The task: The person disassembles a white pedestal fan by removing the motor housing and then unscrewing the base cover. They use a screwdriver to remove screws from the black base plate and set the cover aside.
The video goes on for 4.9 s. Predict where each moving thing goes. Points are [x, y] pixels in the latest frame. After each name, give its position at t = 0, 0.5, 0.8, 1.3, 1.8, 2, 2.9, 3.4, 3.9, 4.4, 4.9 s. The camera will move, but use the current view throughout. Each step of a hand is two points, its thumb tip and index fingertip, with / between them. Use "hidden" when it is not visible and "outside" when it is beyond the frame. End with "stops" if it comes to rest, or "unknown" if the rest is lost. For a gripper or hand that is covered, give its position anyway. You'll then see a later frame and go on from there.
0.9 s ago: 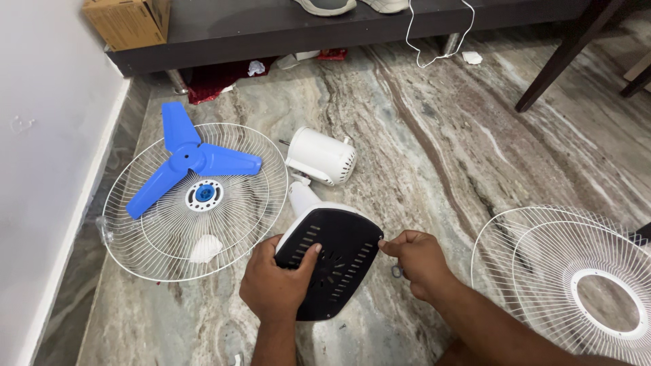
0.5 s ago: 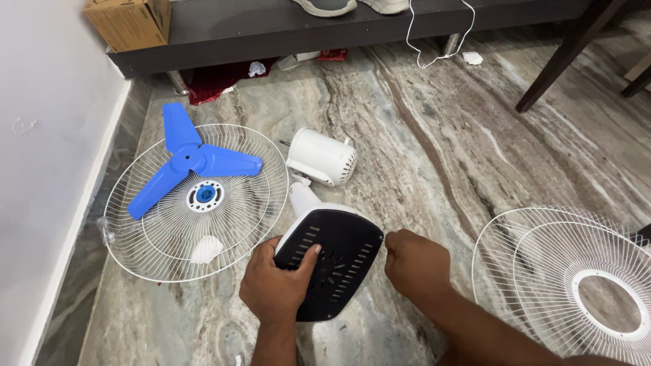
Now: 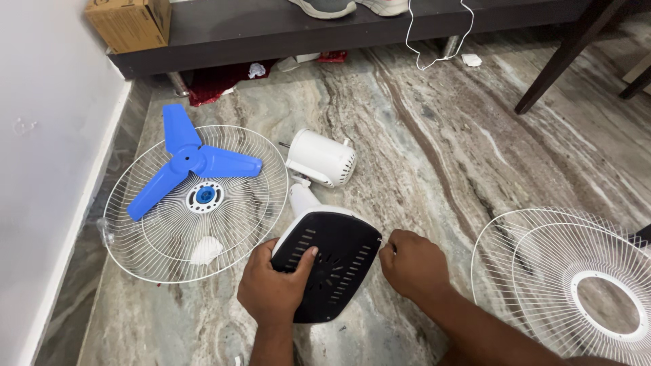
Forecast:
small blue screwdriver: [393, 248] [389, 247] [387, 246] [383, 245] [391, 254] [394, 257] [380, 280] [396, 271] [395, 264] stops
left hand: [313, 250]/[280, 246] [313, 249]/[280, 245] [313, 250]/[281, 246] [313, 250]/[279, 246] [314, 250]/[279, 244] [317, 251]/[278, 236] [368, 265]/[376, 284] [358, 258]/[338, 248] [327, 254]/[280, 238] [325, 255]/[284, 248] [327, 257]/[284, 249]
right hand: [388, 248]/[394, 252] [382, 249]/[388, 252] [390, 242]/[389, 248] [385, 248]/[387, 251] [384, 248]/[382, 245] [380, 253]/[383, 253] [387, 284]/[386, 287] [395, 265]/[394, 271] [395, 260]/[391, 265] stops

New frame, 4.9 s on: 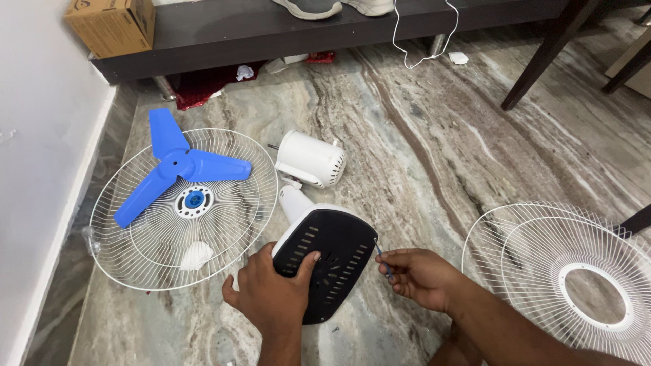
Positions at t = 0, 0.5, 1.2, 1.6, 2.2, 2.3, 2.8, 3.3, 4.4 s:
small blue screwdriver: [386, 264] [385, 263] [387, 263] [386, 264] [388, 263] [385, 251] [389, 252] [390, 252] [387, 269]
right hand: [388, 257]/[380, 263] [387, 256]/[380, 261] [385, 256]/[381, 260] [386, 257]/[380, 262] [385, 256]/[386, 261] [388, 256]/[389, 258] [375, 248]/[386, 255] [382, 248]/[382, 254] [381, 250]/[382, 258]

